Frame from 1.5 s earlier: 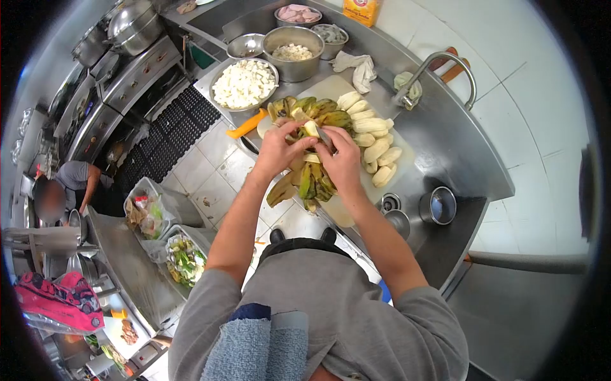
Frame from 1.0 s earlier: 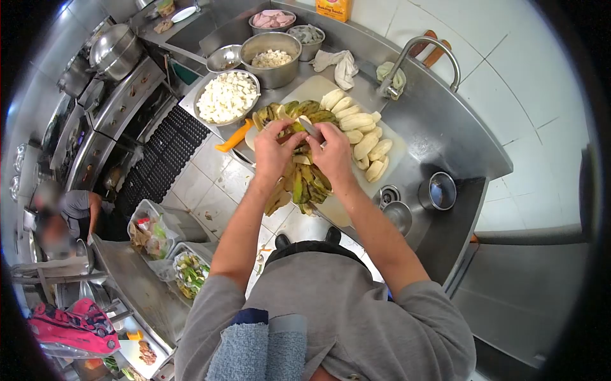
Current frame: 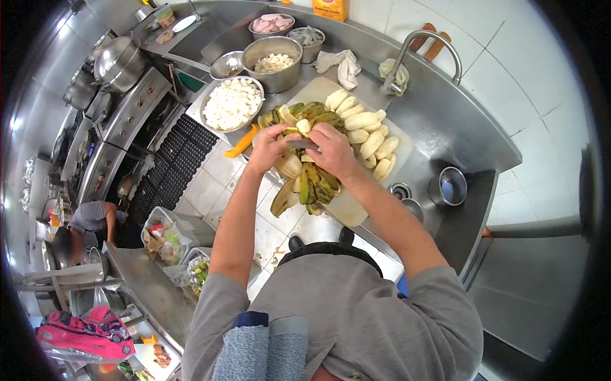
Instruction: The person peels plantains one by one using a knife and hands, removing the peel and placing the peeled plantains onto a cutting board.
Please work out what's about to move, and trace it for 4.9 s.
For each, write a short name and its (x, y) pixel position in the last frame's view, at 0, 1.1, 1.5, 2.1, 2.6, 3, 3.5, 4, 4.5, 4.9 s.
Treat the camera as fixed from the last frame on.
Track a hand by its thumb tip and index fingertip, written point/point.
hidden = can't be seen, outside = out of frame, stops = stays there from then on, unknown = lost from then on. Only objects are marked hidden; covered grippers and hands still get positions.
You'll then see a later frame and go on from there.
white-handled knife: (305, 144) (320, 149) (319, 150) (321, 163) (333, 130) (324, 128) (320, 126) (328, 155) (325, 159) hidden
plantain: (302, 129) (314, 126) (315, 128) (316, 136) (308, 139) (308, 140) (310, 139) (312, 147) (314, 147) (319, 138)
left hand: (296, 137)/(297, 134) (320, 131)/(305, 130) (319, 134)/(307, 132) (314, 148)/(303, 134) (302, 146)/(298, 142) (295, 155)/(289, 153) (301, 145)/(300, 133) (302, 150)/(303, 144) (305, 146)/(302, 136) (310, 148)/(305, 142)
right hand: (309, 148)/(311, 139) (326, 150)/(323, 142) (325, 151)/(325, 145) (322, 163)/(319, 155) (319, 142)/(326, 126) (310, 138)/(311, 127) (311, 145)/(312, 131) (315, 153)/(312, 140) (315, 153)/(313, 140) (323, 142)/(316, 129)

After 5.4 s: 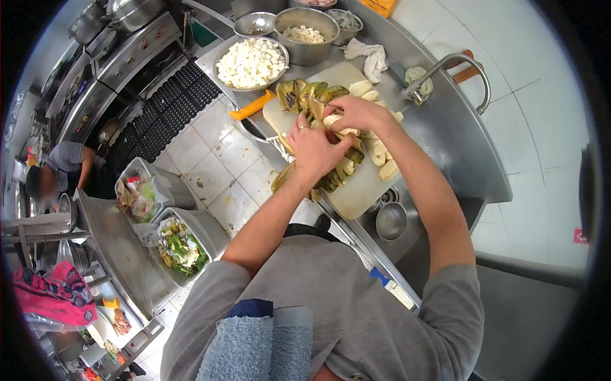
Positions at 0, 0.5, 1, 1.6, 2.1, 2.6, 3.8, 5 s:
plantain: (339, 124) (343, 128) (344, 126) (362, 89) stops
plantain: (345, 107) (345, 107) (345, 107) (345, 107) (345, 107) (329, 98) (325, 96) (313, 103)
left hand: (350, 140)/(329, 138) (336, 147)/(327, 141) (337, 149)/(328, 145) (340, 145)/(325, 146) (310, 102)/(313, 96) (345, 114)/(335, 92) (332, 108)/(325, 87) (327, 111)/(320, 93)
right hand: (334, 130)/(327, 117) (340, 134)/(327, 121) (341, 128)/(328, 122) (372, 100)/(374, 81) (363, 112)/(358, 93) (346, 100)/(349, 78) (341, 107)/(343, 87) (323, 99)/(324, 92)

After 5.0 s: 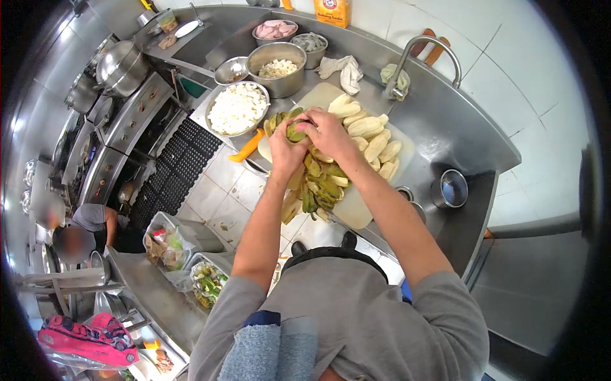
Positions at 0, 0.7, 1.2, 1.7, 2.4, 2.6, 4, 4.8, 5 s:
white-handled knife: hidden hidden (156, 246) (330, 197) (297, 197) (296, 197) (304, 201) hidden hidden
plantain: (296, 131) (313, 133) (309, 132) (307, 128) (306, 122) (305, 123) (310, 122) (316, 121) (315, 121)
left hand: (308, 136)/(298, 121) (322, 152)/(311, 127) (321, 144)/(306, 133) (307, 105)/(316, 114) (302, 100)/(314, 115) (303, 102)/(314, 117) (308, 101)/(318, 118) (312, 98)/(320, 112) (311, 97)/(320, 112)
right hand: (299, 126)/(299, 120) (297, 89)/(296, 86) (151, 254)/(163, 251) (318, 147)/(324, 137) (303, 141)/(307, 145) (302, 143)/(307, 144) (293, 164)/(293, 169) (303, 154)/(304, 151) (299, 161)/(299, 159)

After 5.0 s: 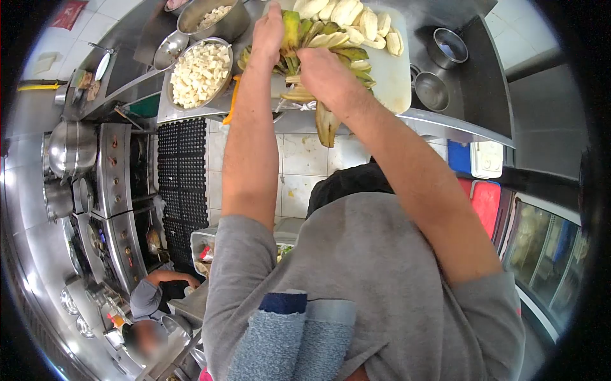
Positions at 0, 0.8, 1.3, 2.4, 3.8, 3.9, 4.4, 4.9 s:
white-handled knife: hidden (306, 10) (282, 7) (280, 15) (340, 44) outside (298, 10) (301, 17)
plantain: (290, 29) (285, 34) (282, 32) (283, 38) (273, 59) (273, 55) (293, 37) (295, 27)
left hand: (273, 4)/(291, 16) (272, 17)/(285, 20) (264, 19)/(276, 21) (271, 29)/(270, 31) (270, 57)/(258, 61) (278, 51)/(257, 53) (302, 47)/(282, 32) (289, 43)/(279, 24)
right hand: (305, 67)/(303, 67) (300, 23)/(294, 14) (285, 29)/(285, 15) (285, 30)/(278, 23) (291, 29)/(298, 21) (290, 4)/outside (300, 28)/(286, 28) (300, 36)/(293, 24)

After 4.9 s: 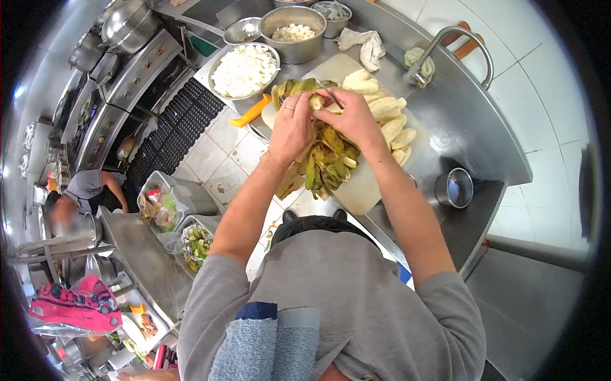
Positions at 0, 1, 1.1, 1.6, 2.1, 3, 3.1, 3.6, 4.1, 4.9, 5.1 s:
white-handled knife: (330, 97) (337, 89) (345, 95) (339, 95) (336, 96) (327, 101) (323, 102) (319, 100) (320, 97) (324, 91) (335, 90)
left hand: (306, 110)/(309, 91) (302, 106)/(297, 99) (306, 108)/(300, 98) (312, 108)/(309, 100) (304, 96)/(303, 95) (312, 105)/(313, 95) (312, 102)/(311, 93) (305, 92)/(301, 84) (302, 98)/(302, 88) (308, 95)/(306, 82) (314, 94)/(315, 80)
right hand: (315, 112)/(322, 97) (326, 98)/(332, 91) (328, 97)/(331, 90) (323, 99)/(325, 91) (324, 102)/(330, 92) (313, 112)/(323, 105) (313, 110)/(323, 105) (311, 107)/(317, 89) (306, 104)/(312, 92) (313, 96)/(322, 90) (319, 97)/(329, 91)

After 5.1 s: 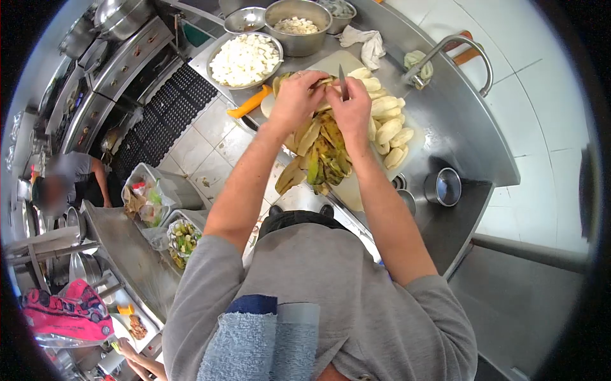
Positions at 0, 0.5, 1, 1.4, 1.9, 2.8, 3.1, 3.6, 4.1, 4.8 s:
white-handled knife: (344, 86) (339, 88) (322, 101) (326, 89) (321, 86) (342, 89) (391, 84) (385, 70) (395, 124) hidden
plantain: (330, 88) (324, 89) (312, 92) (318, 91) (315, 93) (325, 101) (366, 87) (366, 89) (368, 83) (368, 83)
green plantain: hidden hidden (328, 85) (328, 85) (328, 85) (328, 85) (328, 85) (328, 85) (328, 80) (308, 85)
left hand: (324, 88)/(325, 74) (319, 86)/(320, 81) (304, 77)/(305, 71) (314, 83)/(315, 70) (310, 82)/(302, 58) (309, 94)/(299, 88) (315, 103)/(309, 92) (322, 87)/(322, 80) (336, 88)/(324, 75) (312, 91)/(309, 75)
right hand: (328, 92)/(338, 86) (319, 94)/(330, 92) (313, 101)/(321, 97) (314, 95)/(321, 84) (311, 94)/(322, 88) (323, 102)/(330, 91) (361, 88)/(371, 84) (374, 83)/(387, 76) (384, 68)/(373, 73) (330, 88)/(326, 67)

